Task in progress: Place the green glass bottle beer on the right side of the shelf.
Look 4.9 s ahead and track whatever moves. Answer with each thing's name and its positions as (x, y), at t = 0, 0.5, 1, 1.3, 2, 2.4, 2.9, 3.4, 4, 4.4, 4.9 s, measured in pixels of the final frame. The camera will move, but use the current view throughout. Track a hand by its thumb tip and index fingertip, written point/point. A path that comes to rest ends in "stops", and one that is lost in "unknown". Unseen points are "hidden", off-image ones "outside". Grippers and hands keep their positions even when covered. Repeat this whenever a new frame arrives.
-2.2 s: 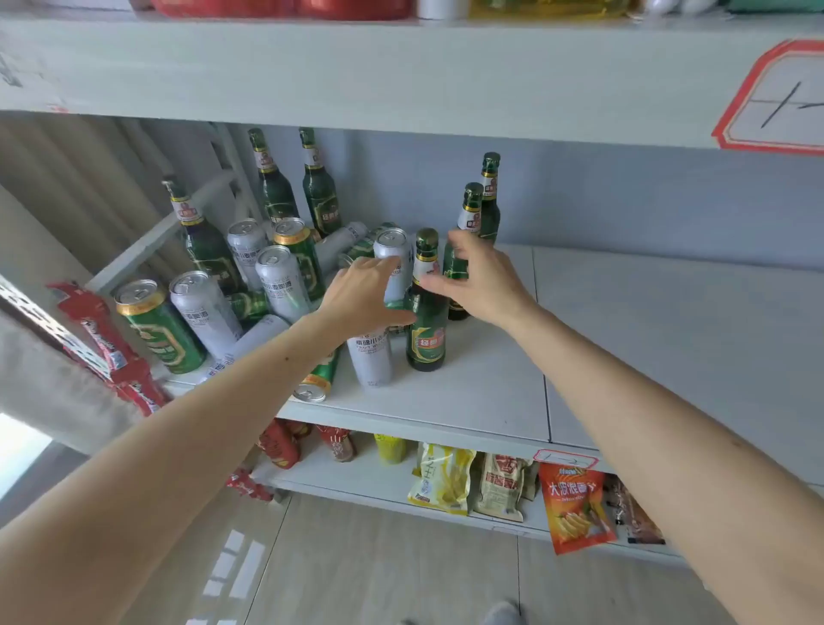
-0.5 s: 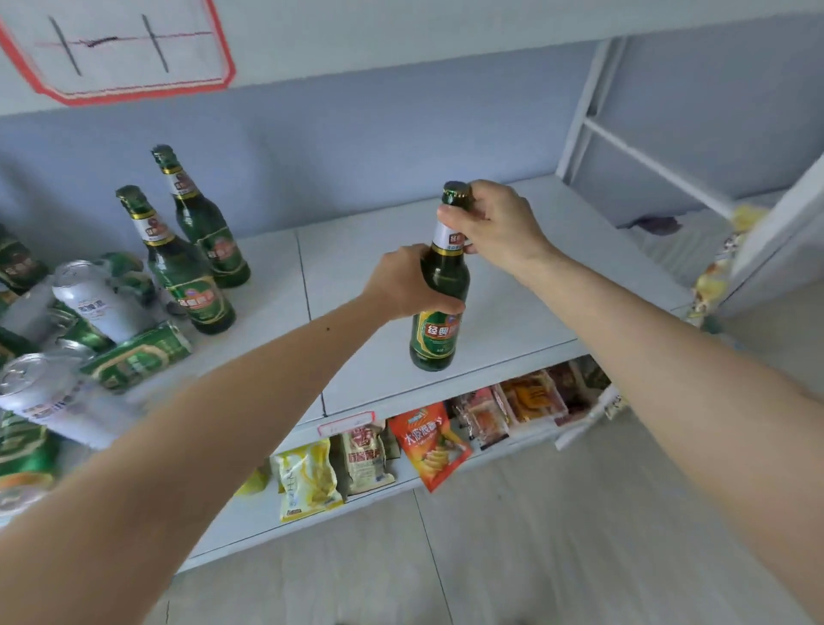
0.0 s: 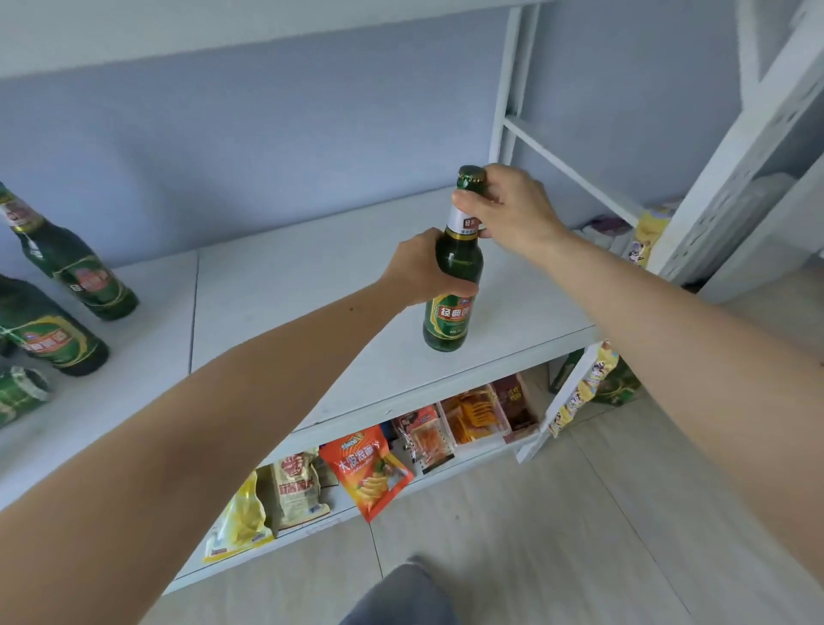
green glass beer bottle: (455, 271) (516, 209) (509, 182) (499, 176) stops
green glass beer bottle: (36, 327) (36, 327) (36, 327) (36, 327) (36, 327) (36, 327) (36, 327) (36, 327) (36, 327) (36, 327) (24, 311)
left hand: (478, 288)/(457, 253) (533, 221)/(504, 191) (520, 189)/(498, 162) (509, 183)/(485, 162) (504, 185)/(472, 167) (467, 191)/(448, 173) (401, 229)/(385, 212) (284, 316)/(263, 300) (30, 392)/(7, 370) outside (35, 333)/outside
right hand: (451, 192)/(467, 200) (520, 138)/(534, 146) (507, 115)/(519, 118) (496, 111)/(505, 111) (499, 121)/(511, 104) (496, 114)/(515, 76) (440, 182)/(454, 144) (337, 263)/(348, 229) (107, 330)/(114, 289) outside/(1, 246) outside

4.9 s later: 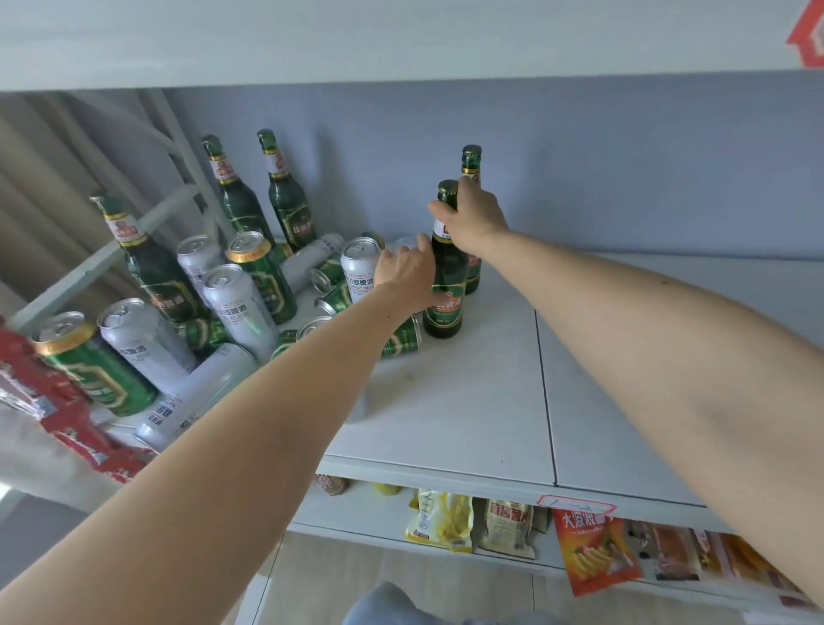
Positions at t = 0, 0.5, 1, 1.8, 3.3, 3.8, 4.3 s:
green glass beer bottle: (445, 272) (536, 283) outside outside outside outside outside
left hand: (452, 295)/(421, 253) (539, 320)/(532, 259) outside outside outside outside (662, 365)/(634, 322)
right hand: (434, 200)/(454, 205) (554, 198)/(569, 212) outside outside outside outside (774, 298)/(760, 260)

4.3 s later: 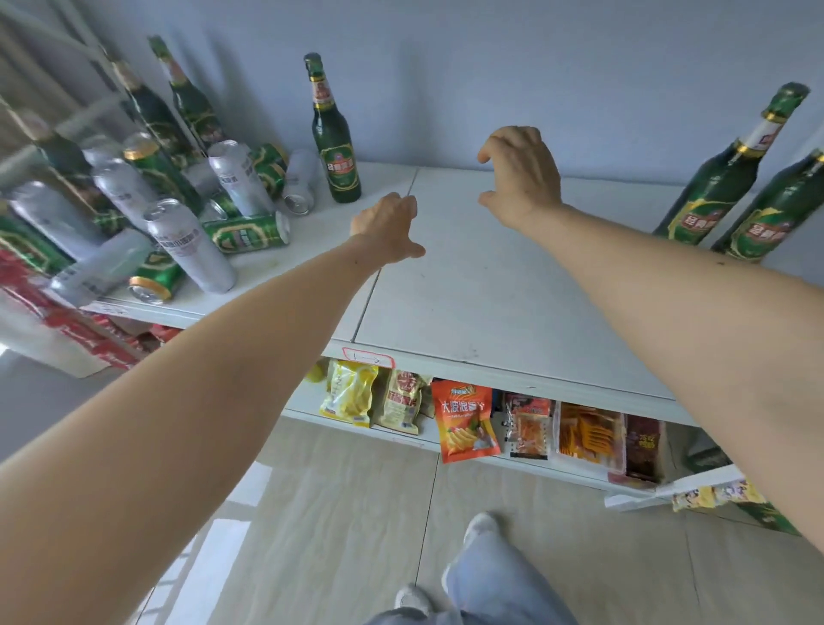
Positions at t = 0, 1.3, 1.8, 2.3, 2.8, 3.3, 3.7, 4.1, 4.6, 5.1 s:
green glass beer bottle: (333, 139) (333, 139) (335, 138) (378, 142) (501, 179) (662, 223) (804, 237) outside outside outside
left hand: (422, 248)/(411, 214) (329, 166)/(308, 136) (341, 160)/(323, 135) (385, 168)/(363, 137) (506, 208)/(486, 171) (660, 260)/(640, 212) (798, 274)/(771, 226) (819, 275)/(794, 228) (822, 274)/(786, 228) outside/(783, 229)
right hand: (495, 191)/(490, 159) (305, 98)/(311, 40) (312, 87)/(318, 63) (366, 80)/(376, 54) (510, 106)/(526, 81) (699, 149)/(727, 117) outside outside outside outside

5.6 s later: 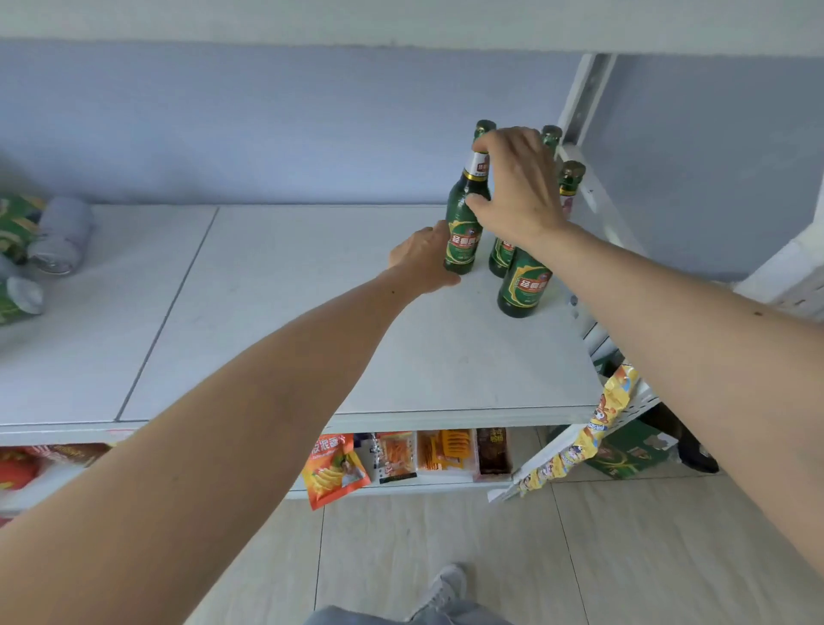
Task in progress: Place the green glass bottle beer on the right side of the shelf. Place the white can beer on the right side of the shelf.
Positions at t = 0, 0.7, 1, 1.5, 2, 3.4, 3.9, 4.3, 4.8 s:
white beer can: outside outside outside outside outside (360, 292) (387, 256) (389, 228) (390, 218)
left hand: (456, 276)/(442, 238) (66, 336)/(47, 304) outside outside outside (368, 318)/(342, 288) (395, 280)/(370, 252) (396, 248)/(371, 222) (399, 236)/(374, 216)
right hand: (481, 192)/(483, 150) (129, 276)/(120, 257) outside outside outside (329, 274)/(356, 250) (360, 236)/(383, 217) (366, 204)/(387, 193) (372, 189)/(392, 168)

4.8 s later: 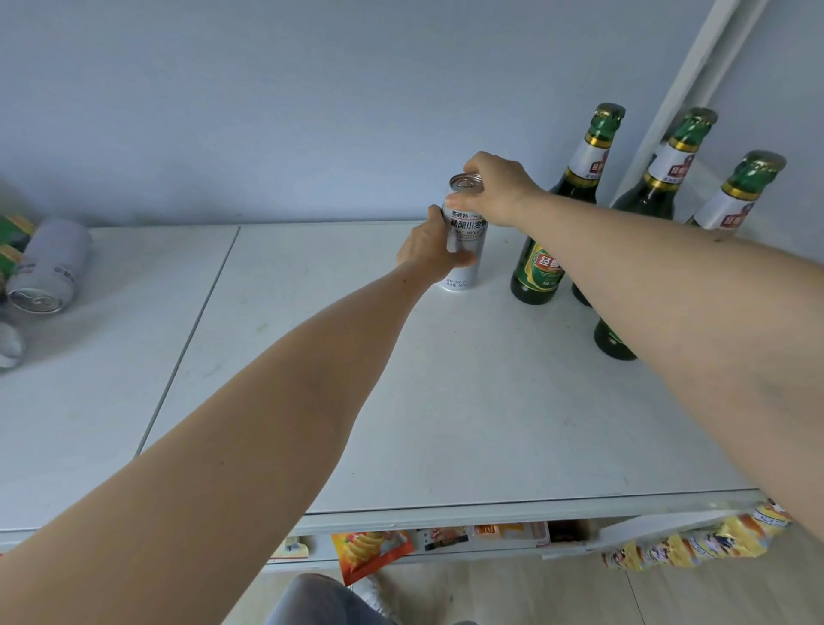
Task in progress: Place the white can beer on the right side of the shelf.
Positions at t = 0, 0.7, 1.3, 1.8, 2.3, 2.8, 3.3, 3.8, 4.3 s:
white beer can: outside outside outside outside outside outside outside (2, 253) (326, 278)
left hand: (473, 256)/(441, 232) (439, 261)/(412, 228) (249, 334)/(228, 306) outside outside outside outside (5, 289)/outside (333, 312)/(298, 281)
right hand: (446, 198)/(467, 172) (450, 194)/(463, 162) (301, 266)/(298, 238) (33, 335)/(34, 305) outside outside outside outside (269, 254)/(313, 219)

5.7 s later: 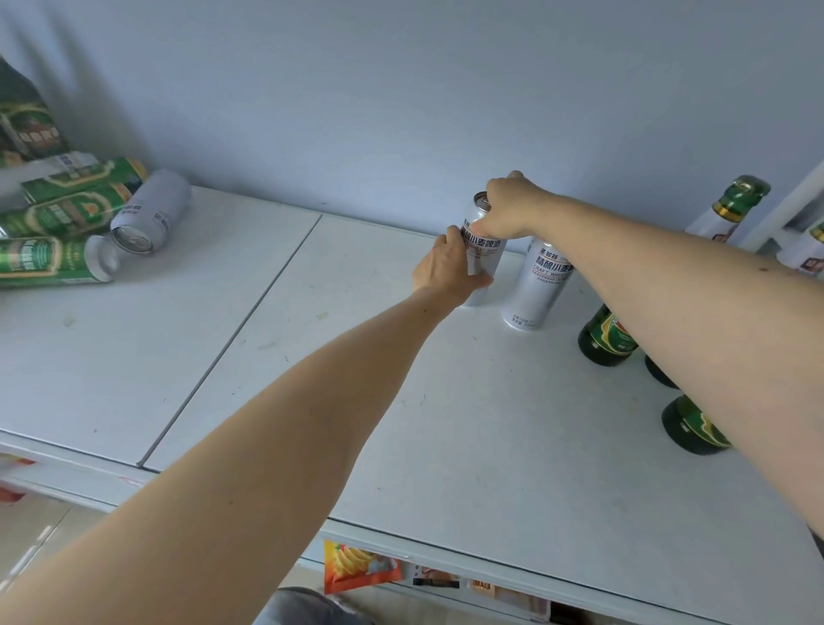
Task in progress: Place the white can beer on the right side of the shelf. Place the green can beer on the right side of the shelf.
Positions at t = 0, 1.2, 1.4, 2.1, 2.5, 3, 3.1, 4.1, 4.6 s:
white beer can: (480, 247) hidden hidden hidden hidden hidden hidden (465, 239) (465, 239)
green beer can with gold rim: outside outside outside outside outside outside outside (106, 286) (310, 308)
left hand: (490, 276)/(456, 248) outside outside outside outside outside outside (68, 345)/(75, 292) (284, 373)/(278, 326)
right hand: (481, 219)/(491, 214) outside outside outside outside outside outside (62, 256)/(112, 239) (269, 275)/(329, 268)

